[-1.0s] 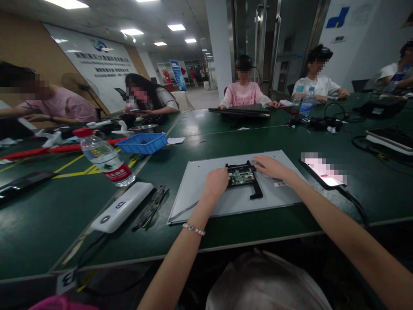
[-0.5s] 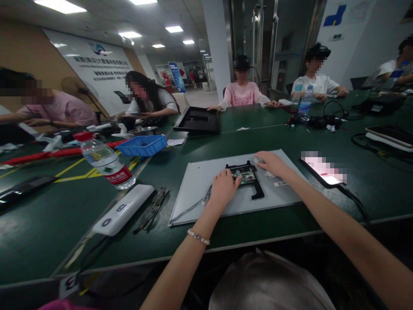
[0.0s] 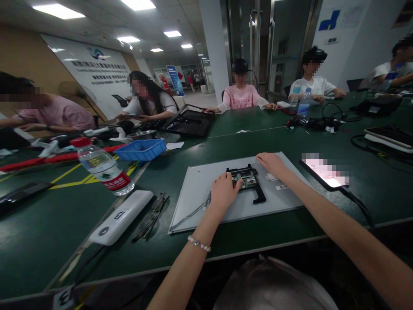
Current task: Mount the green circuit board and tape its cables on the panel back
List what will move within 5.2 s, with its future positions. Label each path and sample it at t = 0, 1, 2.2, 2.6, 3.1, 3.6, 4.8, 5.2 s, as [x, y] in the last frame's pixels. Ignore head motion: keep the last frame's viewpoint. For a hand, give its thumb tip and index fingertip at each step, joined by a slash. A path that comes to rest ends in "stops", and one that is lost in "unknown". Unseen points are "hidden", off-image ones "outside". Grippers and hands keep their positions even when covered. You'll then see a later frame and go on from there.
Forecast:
white flat ribbon cable: [259, 160] [282, 172] [283, 171] [283, 172] [281, 170] [274, 173] [261, 188] [268, 187]
left hand: [240, 180]/[232, 175] [240, 180]/[232, 176] [239, 180]/[231, 176] [240, 180]/[233, 178] [239, 180]/[231, 172] [240, 179]/[233, 169] [253, 190]/[263, 185] [254, 195]/[266, 192]
right hand: [258, 159]/[257, 161] [245, 168]/[243, 171] [244, 168]/[242, 170] [245, 168]/[242, 170] [246, 165]/[243, 165] [273, 164]/[277, 164] [265, 185]/[264, 185] [267, 182]/[265, 183]

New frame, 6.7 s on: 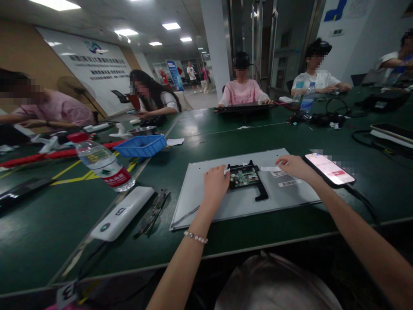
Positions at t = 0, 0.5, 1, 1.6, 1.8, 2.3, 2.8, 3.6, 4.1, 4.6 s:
white flat ribbon cable: [270, 169] [273, 168] [273, 168] [271, 168] [271, 168] [271, 170] [271, 171] [265, 159] stops
gray wire cable: [193, 211] [195, 210] [193, 210] [194, 210] [193, 211] [188, 215] [189, 213] [212, 190] stops
left hand: [227, 172]/[227, 168] [228, 171]/[227, 173] [224, 174]/[226, 175] [227, 167]/[227, 164] [223, 166]/[224, 164] [222, 175]/[227, 171] [225, 172]/[227, 175] [211, 174]/[219, 168] [221, 175]/[222, 175] [219, 176]/[226, 173]
right hand: [282, 166]/[276, 166] [282, 163]/[280, 163] [279, 163]/[277, 162] [277, 164]/[275, 164] [276, 164]/[274, 162] [249, 166]/[245, 164] [259, 158]/[255, 159] [274, 167]/[270, 166] [270, 162]/[269, 161] [268, 162]/[266, 162]

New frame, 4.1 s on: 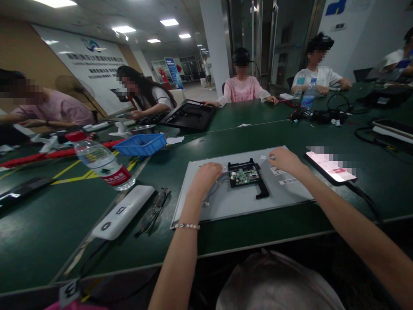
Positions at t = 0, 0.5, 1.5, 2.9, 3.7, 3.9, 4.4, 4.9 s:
white flat ribbon cable: [265, 157] [265, 157] [265, 158] [266, 157] [288, 165] stops
gray wire cable: [212, 188] [212, 190] [194, 208] [201, 202] stops
left hand: [221, 173]/[223, 174] [219, 174]/[226, 171] [226, 169]/[226, 171] [245, 177]/[234, 168] stops
right hand: [271, 160]/[269, 158] [269, 160]/[267, 160] [264, 160]/[262, 159] [264, 155]/[264, 158] [251, 161]/[251, 163] [250, 162]/[250, 165] [247, 161]/[245, 163] [247, 162]/[244, 164]

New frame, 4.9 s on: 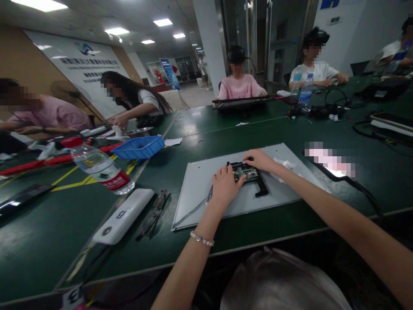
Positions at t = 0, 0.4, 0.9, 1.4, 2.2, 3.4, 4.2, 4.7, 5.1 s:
white flat ribbon cable: [285, 163] [284, 162] [255, 153] [278, 161] [259, 178] [265, 182] [263, 168] [270, 160] [265, 167]
gray wire cable: [200, 204] [200, 204] [200, 204] [200, 204] [200, 204] [200, 204] [194, 209] stops
left hand: [243, 176]/[231, 166] [243, 175]/[232, 168] [242, 176]/[230, 164] [240, 171]/[233, 160] [246, 175]/[252, 164] [256, 188]/[266, 185] [233, 168]/[234, 162] [226, 170]/[225, 168] [229, 168]/[226, 172]
right hand: [246, 161]/[243, 163] [246, 161]/[243, 163] [251, 154]/[247, 155] [284, 165]/[280, 155] [264, 177]/[258, 173] [270, 181]/[265, 179] [270, 162]/[267, 162] [273, 159]/[270, 160] [269, 170]/[259, 166]

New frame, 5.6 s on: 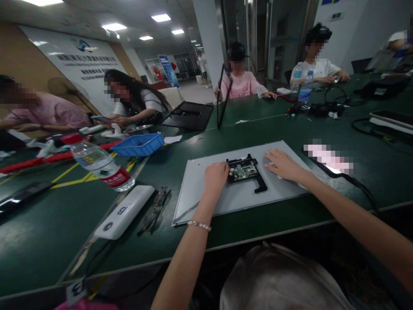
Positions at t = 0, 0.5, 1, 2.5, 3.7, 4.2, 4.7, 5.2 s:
white flat ribbon cable: hidden hidden hidden [258, 155] [258, 152] [258, 151] [282, 159] [282, 159]
left hand: [227, 166]/[226, 169] [215, 166]/[217, 166] [211, 167]/[214, 166] [226, 168]/[228, 166] [238, 167]/[233, 160] [245, 179]/[232, 156] unknown
right hand: [267, 166]/[263, 157] [249, 161]/[243, 157] [253, 150]/[248, 151] [257, 155]/[256, 157] [258, 154]/[259, 155] [257, 150]/[254, 152] [246, 158]/[244, 161] [244, 157]/[243, 160]

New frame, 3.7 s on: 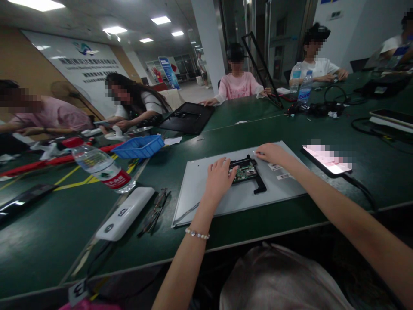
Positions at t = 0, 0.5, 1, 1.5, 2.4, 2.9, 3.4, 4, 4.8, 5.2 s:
white flat ribbon cable: [257, 152] [257, 152] [281, 160] [281, 160] [279, 159] [279, 158] [280, 159] [280, 159] [276, 162] [276, 160]
left hand: [237, 168]/[232, 161] [244, 180]/[231, 157] unknown
right hand: [257, 155]/[258, 156] [256, 151]/[253, 153] [245, 159]/[243, 162] [243, 158]/[242, 161] [242, 160]/[240, 162] [241, 161]/[240, 161] [244, 155]/[240, 155] [245, 159]/[242, 161] [275, 155]/[266, 153] [280, 157]/[274, 156]

